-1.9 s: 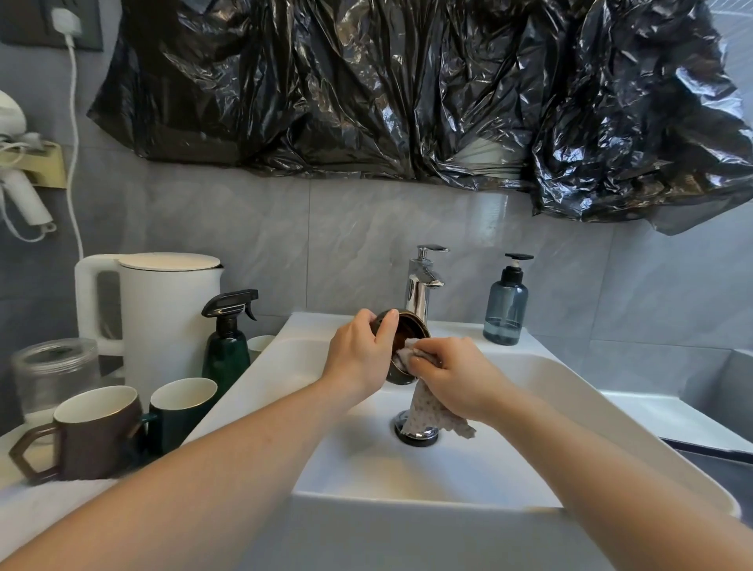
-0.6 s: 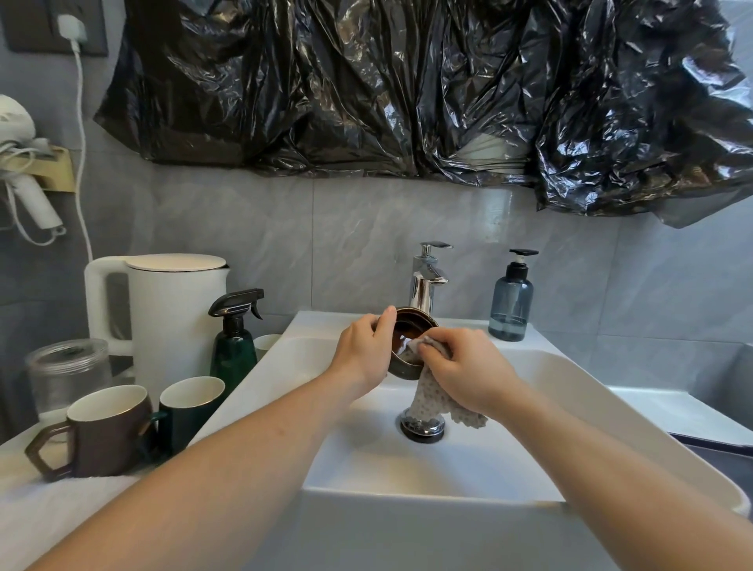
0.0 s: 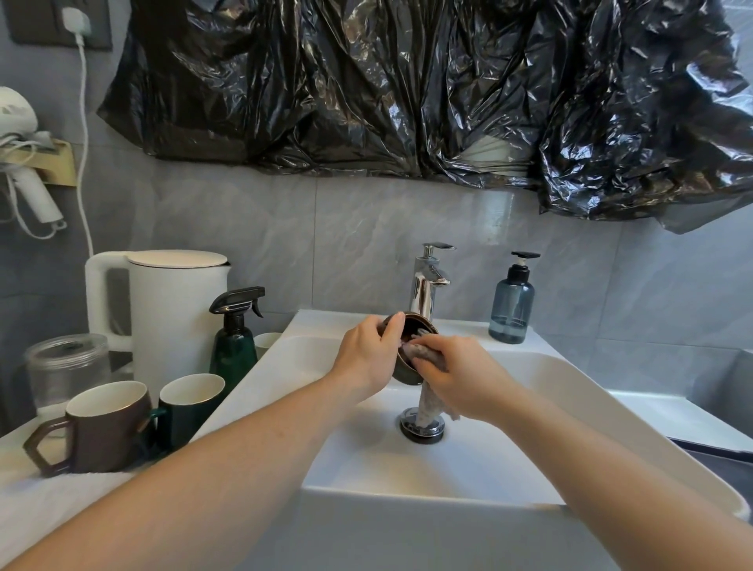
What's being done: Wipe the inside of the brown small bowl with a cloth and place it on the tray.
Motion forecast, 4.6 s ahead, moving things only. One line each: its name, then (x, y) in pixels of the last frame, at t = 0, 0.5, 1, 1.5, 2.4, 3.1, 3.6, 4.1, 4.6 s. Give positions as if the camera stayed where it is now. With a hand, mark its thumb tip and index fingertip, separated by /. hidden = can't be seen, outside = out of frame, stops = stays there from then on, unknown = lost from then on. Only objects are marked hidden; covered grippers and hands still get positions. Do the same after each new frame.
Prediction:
gray dotted cloth: (428, 386) (434, 398) (458, 333) (443, 359) (444, 350) (433, 357) (435, 358) (439, 371) (426, 369)
left hand: (398, 310)/(397, 333) (398, 315)/(396, 348) (400, 336)/(394, 334) (391, 330)/(392, 320) (399, 323)/(394, 329) (401, 321)/(403, 329) (394, 321)/(397, 328) (396, 326)/(404, 332) (377, 312)/(381, 322)
right hand: (413, 355)/(407, 355) (417, 355)/(418, 371) (472, 305)/(464, 307) (432, 324)/(423, 302) (433, 317)/(431, 284) (424, 323)/(420, 302) (426, 321)/(421, 307) (431, 326)/(422, 315) (429, 327)/(427, 349)

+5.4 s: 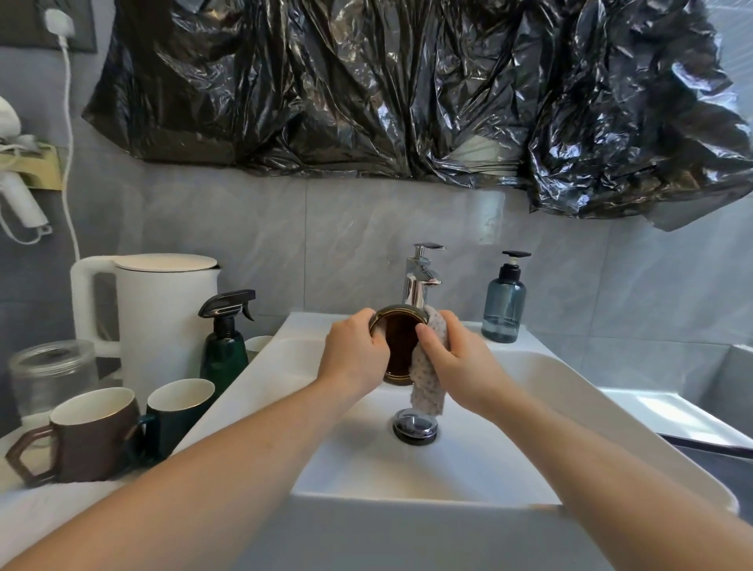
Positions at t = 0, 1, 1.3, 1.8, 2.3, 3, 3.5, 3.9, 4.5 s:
small brown ceramic bowl: (399, 344) (402, 352) (394, 335) (400, 345) (400, 345) (407, 359) (408, 359) (398, 342) (403, 350)
left hand: (377, 317)/(382, 333) (383, 326)/(386, 334) (370, 309)/(380, 324) (379, 317)/(379, 334) (382, 313)/(382, 331) (397, 325)/(395, 338) (396, 330)/(397, 335) (375, 313)/(378, 329) (384, 322)/(392, 333)
right hand: (419, 322)/(417, 328) (419, 324)/(412, 320) (419, 323)/(412, 329) (420, 323)/(410, 321) (422, 321)/(412, 323) (420, 325)/(410, 312) (418, 329)/(414, 318) (421, 326)/(414, 333) (420, 332)/(417, 323)

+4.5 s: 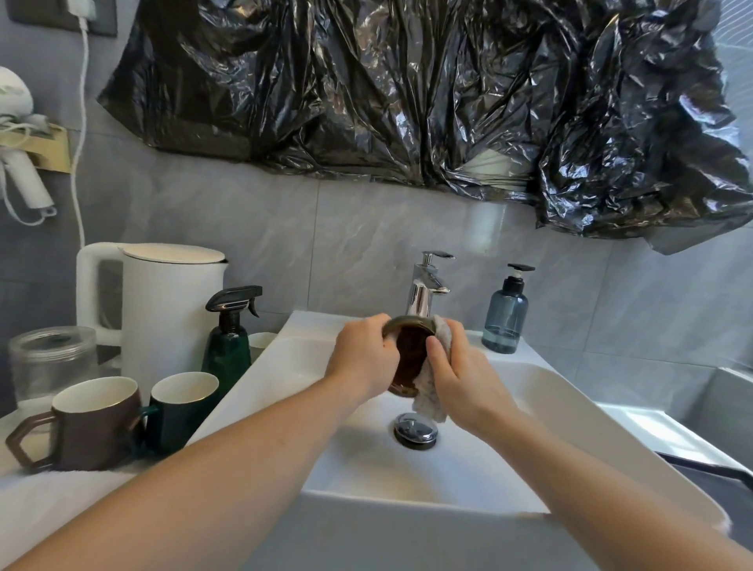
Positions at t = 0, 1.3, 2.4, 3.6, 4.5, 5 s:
small brown ceramic bowl: (409, 356) (415, 360) (419, 364) (420, 380) (408, 349) (415, 370)
gray dotted cloth: (432, 377) (440, 374) (444, 373) (441, 391) (430, 389) (439, 380)
left hand: (393, 327)/(399, 338) (402, 331)/(403, 344) (409, 334)/(407, 347) (415, 348)/(412, 366) (388, 317)/(386, 336) (407, 335)/(407, 345)
right hand: (429, 339)/(425, 330) (436, 335)/(428, 323) (443, 334)/(435, 326) (439, 343)/(432, 341) (431, 344)/(425, 349) (434, 343)/(429, 325)

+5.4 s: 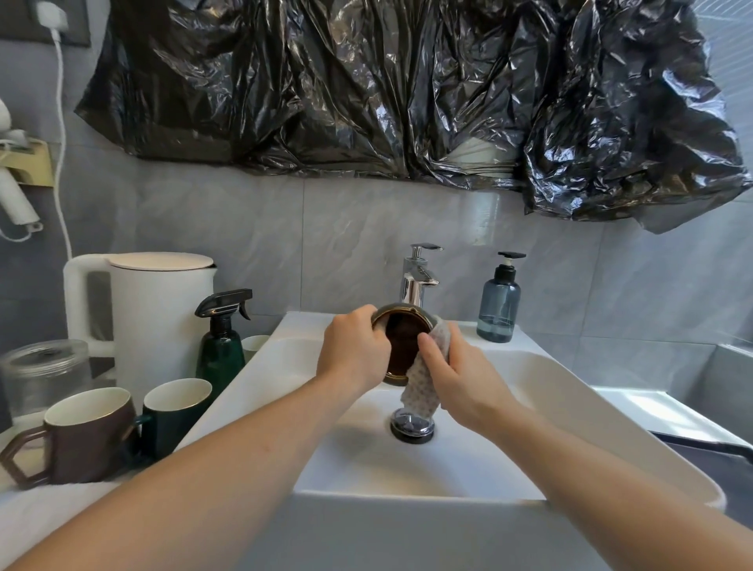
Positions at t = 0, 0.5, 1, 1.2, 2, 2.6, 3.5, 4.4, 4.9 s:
small brown ceramic bowl: (402, 344) (403, 346) (412, 375) (406, 357) (403, 343) (394, 336) (390, 329) (409, 343) (422, 368)
gray dotted cloth: (424, 377) (424, 376) (433, 378) (423, 373) (424, 371) (413, 377) (404, 401) (424, 375) (441, 360)
left hand: (381, 313)/(382, 329) (381, 313)/(382, 333) (414, 342)/(406, 356) (395, 324)/(392, 339) (387, 318)/(388, 341) (366, 312)/(370, 331) (360, 310)/(365, 327) (385, 318)/(383, 338) (403, 341)/(407, 350)
right hand: (422, 334)/(421, 339) (427, 326)/(420, 354) (428, 331)/(426, 344) (423, 331)/(419, 332) (425, 331)/(424, 343) (413, 341)/(411, 356) (400, 362)/(407, 389) (423, 370)/(419, 365) (409, 370)/(430, 356)

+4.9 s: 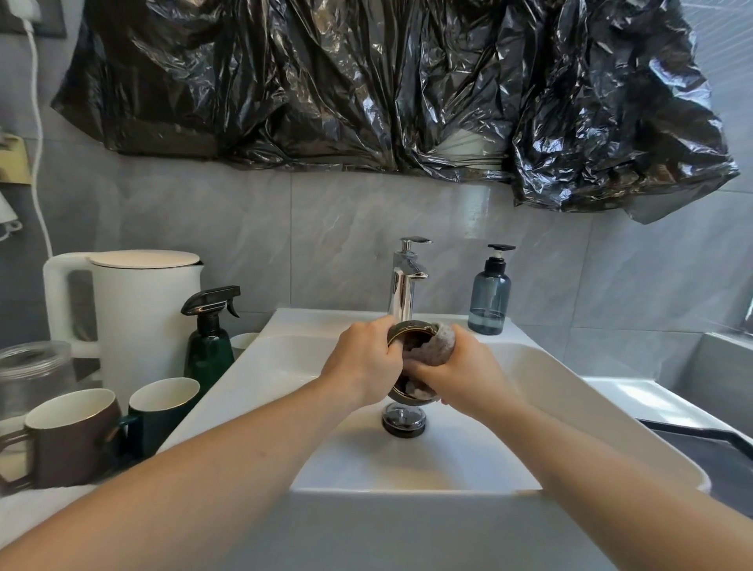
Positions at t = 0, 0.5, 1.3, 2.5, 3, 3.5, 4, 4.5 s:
small brown ceramic bowl: (413, 361) (409, 355) (388, 321) (414, 382) (421, 351) (413, 364) (423, 353) (371, 332)
gray dotted cloth: (432, 353) (435, 348) (420, 364) (435, 354) (449, 333) (439, 345) (447, 338) (450, 346)
left hand: (393, 335)/(398, 344) (391, 322)/(390, 338) (363, 322)/(370, 335) (399, 353)/(397, 365) (405, 334)/(400, 346) (407, 328)/(403, 317) (446, 394)/(425, 308) (398, 359)/(362, 311)
right hand: (399, 364)/(421, 349) (436, 349)/(425, 340) (402, 361)/(401, 328) (417, 349)/(416, 349) (452, 344)/(438, 321) (427, 340)/(420, 338) (448, 348)/(436, 333) (445, 362)/(447, 352)

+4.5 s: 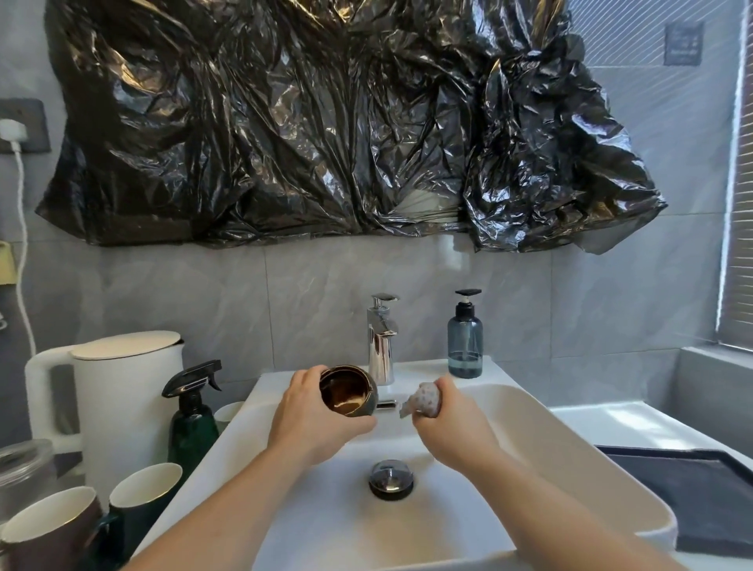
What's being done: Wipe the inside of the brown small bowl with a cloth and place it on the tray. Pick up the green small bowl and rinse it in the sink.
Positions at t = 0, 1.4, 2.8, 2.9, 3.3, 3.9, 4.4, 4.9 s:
small brown ceramic bowl: (348, 393) (624, 381) (664, 496) (664, 496) (664, 496) (664, 496) hidden hidden
gray dotted cloth: (422, 401) (489, 509) (478, 458) (470, 460) (494, 448) (517, 450) (519, 456) (519, 456)
small dark green faceted bowl: hidden outside outside outside outside outside (432, 420) (384, 413)
left hand: (376, 420)/(339, 372) (626, 442)/(545, 364) (513, 496)/(494, 516) (493, 496)/(478, 514) (509, 456)/(509, 461) (531, 431)/(524, 437) (425, 396)/(442, 415) (357, 387)/(369, 400)
right hand: (421, 417)/(423, 406) (661, 387)/(645, 386) (746, 490)/(723, 475) outside outside outside (418, 456)/(431, 359) (403, 297)/(402, 281)

